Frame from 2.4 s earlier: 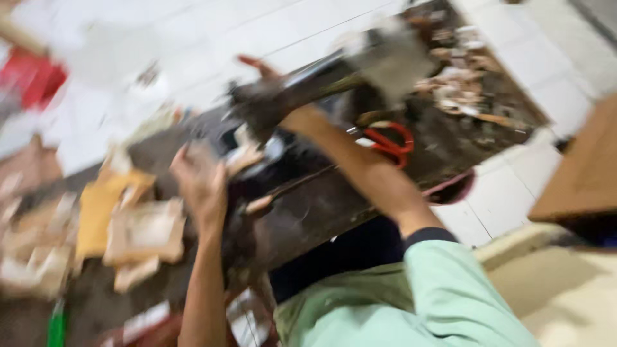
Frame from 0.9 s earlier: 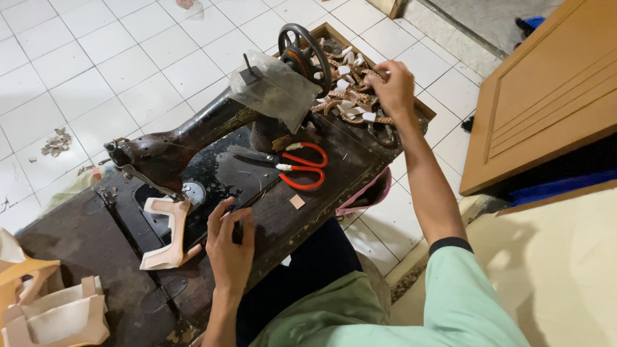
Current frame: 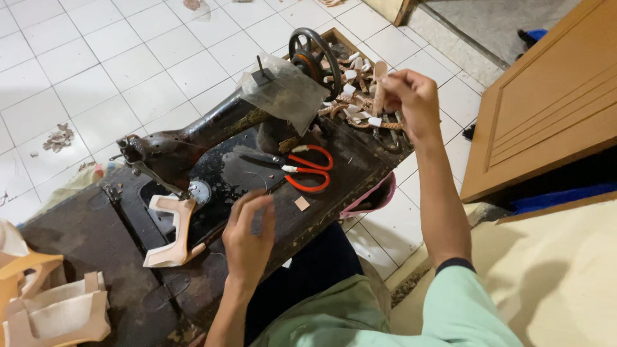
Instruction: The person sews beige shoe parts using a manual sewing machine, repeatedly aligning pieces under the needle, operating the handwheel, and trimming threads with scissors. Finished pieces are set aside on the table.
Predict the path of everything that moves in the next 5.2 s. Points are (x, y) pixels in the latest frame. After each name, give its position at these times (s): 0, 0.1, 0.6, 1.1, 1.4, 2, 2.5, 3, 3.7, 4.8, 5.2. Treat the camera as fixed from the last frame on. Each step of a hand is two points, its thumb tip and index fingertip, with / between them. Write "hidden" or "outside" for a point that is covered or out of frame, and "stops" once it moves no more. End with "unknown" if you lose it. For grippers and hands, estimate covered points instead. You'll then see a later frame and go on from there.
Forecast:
beige U-shaped shoe part: (179, 231) (179, 231) (179, 231) (179, 231) (179, 231) (179, 231) (179, 231) (179, 231) (179, 231) (163, 208) (161, 206)
red-handled scissors: (292, 168) (292, 168) (290, 167) (301, 237) (295, 241) (306, 200) (279, 171) stops
tan braided strap: (379, 92) (370, 114) (242, 191) (225, 190) (218, 190) (227, 188) (269, 210) (248, 214) (234, 248) (243, 218) (243, 218)
black spoked handwheel: (315, 64) (315, 64) (315, 64) (315, 64) (315, 64) (315, 64) (315, 64) (315, 64) (315, 64) (293, 62) (291, 58)
left hand: (271, 205)/(267, 196) (289, 198)/(284, 185) (247, 205)/(243, 191) (227, 209)/(223, 195) (223, 207)/(216, 195) (226, 207)/(223, 193) (233, 214)/(231, 203) (242, 220)/(243, 203) (228, 255)/(225, 248) (198, 220)/(191, 203) (196, 223)/(191, 204)
right hand: (385, 82)/(382, 87) (378, 107)/(376, 109) (302, 179)/(302, 157) (290, 245)/(287, 231) (284, 246)/(280, 236) (297, 195)/(303, 171) (273, 191)/(268, 181) (259, 236)/(251, 222) (298, 172)/(297, 168) (307, 36)/(311, 41) (301, 22)/(308, 16)

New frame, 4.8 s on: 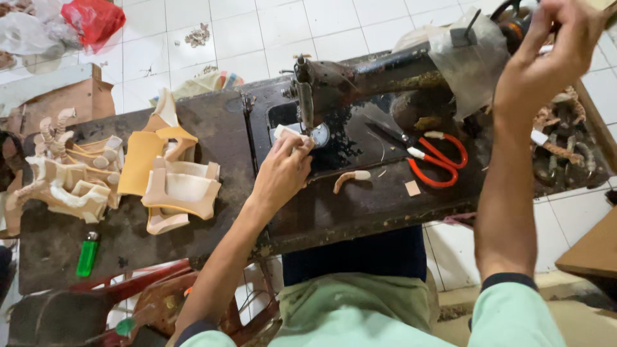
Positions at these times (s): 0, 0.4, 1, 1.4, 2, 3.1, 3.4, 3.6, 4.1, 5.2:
beige U-shaped shoe part: (288, 138) (288, 135) (289, 136) (290, 136) (288, 133) (291, 124) (291, 124) (289, 126) (321, 174) (318, 146)
black spoked handwheel: (521, 34) (515, 28) (531, 44) stops
left hand: (310, 161)/(311, 143) (307, 163)/(311, 144) (306, 163)/(306, 154) (307, 164)/(305, 157) (303, 163)/(311, 138) (293, 153)/(300, 141) (293, 156)/(298, 145) (296, 158)/(303, 143) (315, 161)/(306, 150) (310, 159)/(295, 142)
right hand: (547, 5)/(545, 13) outside (322, 140)/(331, 135) (320, 149)/(324, 137) (339, 150)/(340, 136) (313, 90)/(308, 80) (336, 113)/(338, 102) (333, 113)/(332, 106) (332, 115)/(330, 114) (328, 114)/(322, 113)

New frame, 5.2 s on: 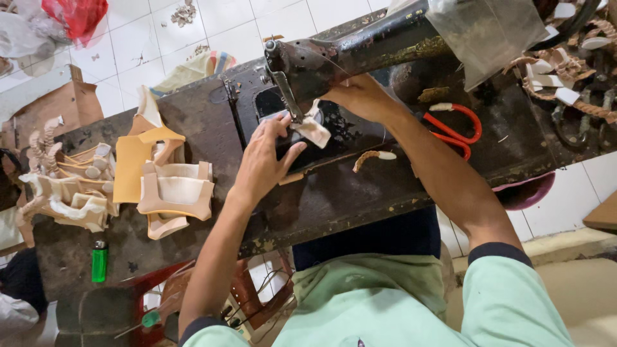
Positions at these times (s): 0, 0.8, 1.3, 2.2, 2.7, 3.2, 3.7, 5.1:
beige U-shaped shoe part: (310, 130) (309, 111) (282, 115) (294, 154) (330, 136) (330, 123) (327, 122) (287, 136)
tan braided strap: (369, 155) (369, 155) (369, 155) (369, 155) (369, 155) (369, 155) (369, 155) (361, 168)
black spoked handwheel: (564, 12) (564, 12) (564, 12) (564, 12) (564, 12) outside outside outside
left hand: (303, 145)/(286, 129) (287, 128)/(290, 112) (293, 145)/(287, 126) (284, 124)/(286, 114) (297, 135)/(291, 130) (296, 133)/(281, 136) (294, 134)/(282, 138) (265, 144)/(253, 143)
right hand: (320, 92)/(314, 91) (319, 90)/(315, 86) (324, 91)/(320, 88) (326, 92)/(323, 94) (440, 78)/(432, 71) unknown

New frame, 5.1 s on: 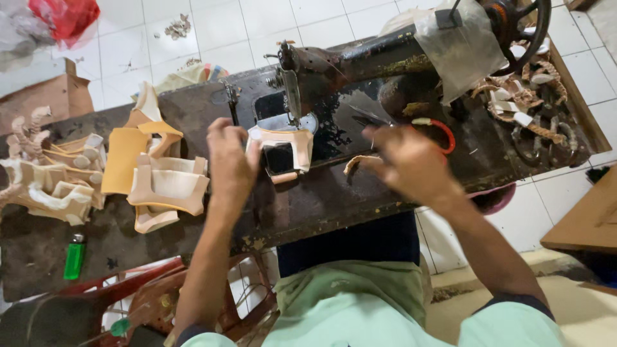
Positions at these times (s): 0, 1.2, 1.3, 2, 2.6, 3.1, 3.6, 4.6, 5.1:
beige U-shaped shoe part: (283, 139) (265, 129) (264, 129) (265, 128) (265, 129) (266, 129) (267, 120) (263, 114) (264, 114)
tan braided strap: (358, 161) (310, 131) (309, 131) (309, 133) (311, 132) (312, 130) (306, 131) stops
left hand: (262, 145)/(250, 143) (299, 154)/(295, 146) (299, 154)/(294, 147) (299, 156)/(296, 147) (299, 155)/(293, 153) (300, 160)/(301, 136) (294, 177)/(295, 136) (291, 156)/(295, 134) (291, 156)/(293, 136)
right hand: (380, 150)/(382, 137) (315, 130)/(311, 122) (314, 129)/(310, 123) (315, 132)/(312, 126) (316, 132)/(312, 125) (316, 133)/(313, 126) stops

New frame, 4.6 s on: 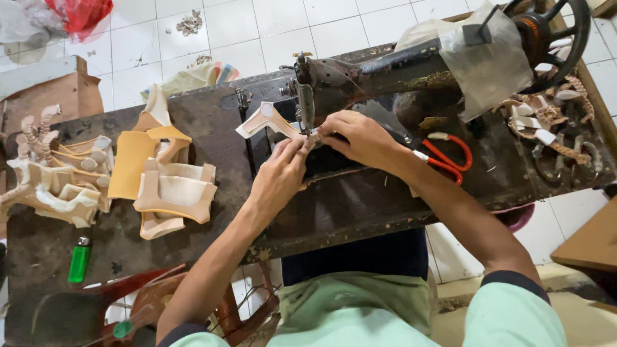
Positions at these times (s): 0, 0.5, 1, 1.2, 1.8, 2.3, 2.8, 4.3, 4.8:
beige U-shaped shoe part: (274, 121) (275, 121) (277, 116) (275, 117) (279, 107) (283, 107) (284, 102) (275, 106) (291, 139)
tan braided strap: (318, 137) (318, 136) (325, 130) (325, 127) (327, 132) (322, 132) (322, 131) (322, 128) (325, 116)
black spoked handwheel: (550, 40) (550, 40) (556, 29) (542, 25) (552, 44) stops
left hand: (301, 166)/(306, 143) (300, 165)/(303, 144) (300, 165)/(305, 137) (302, 165)/(306, 136) (295, 157)/(303, 139) (297, 154)/(300, 143) (297, 151)/(298, 141) (299, 152)/(302, 142) (277, 123)/(273, 113)
right hand: (330, 144)/(327, 133) (328, 140)/(328, 132) (518, 41)/(534, 23) outside (326, 106)/(322, 93) (329, 140)/(327, 133) (329, 137)/(327, 130) (324, 130)/(325, 121) (317, 79)/(314, 63)

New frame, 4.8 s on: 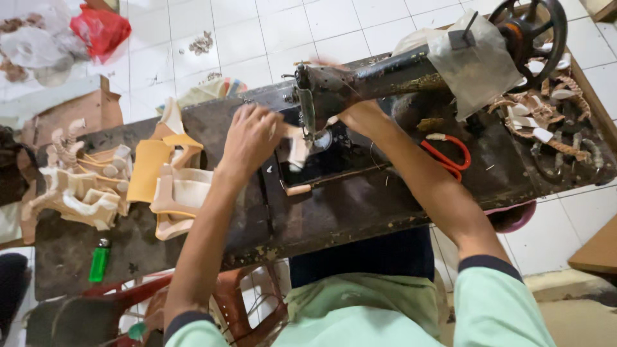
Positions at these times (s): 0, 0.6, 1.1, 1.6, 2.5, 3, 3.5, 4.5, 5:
beige U-shaped shoe part: (296, 145) (317, 153) (315, 155) (318, 154) stops
tan braided strap: (328, 122) (300, 125) stops
small beige square patch: (417, 190) (417, 190) (417, 190) (407, 188) (336, 150) (324, 149) (321, 146) (317, 145) hidden
left hand: (283, 130)/(279, 121) (308, 174)/(311, 150) (306, 171)/(309, 154) (304, 171)/(310, 152) (312, 183)/(315, 151) (311, 186)/(313, 155) (308, 182)/(312, 157) (308, 179)/(310, 153) (309, 183)/(311, 152)
right hand: (319, 88)/(316, 74) (453, 103)/(454, 102) (482, 132)/(489, 133) (395, 187)/(398, 179) (339, 150)/(338, 145) (327, 148)/(335, 141) (322, 144)/(335, 142) (319, 143)/(338, 141) (513, 50)/(531, 36)

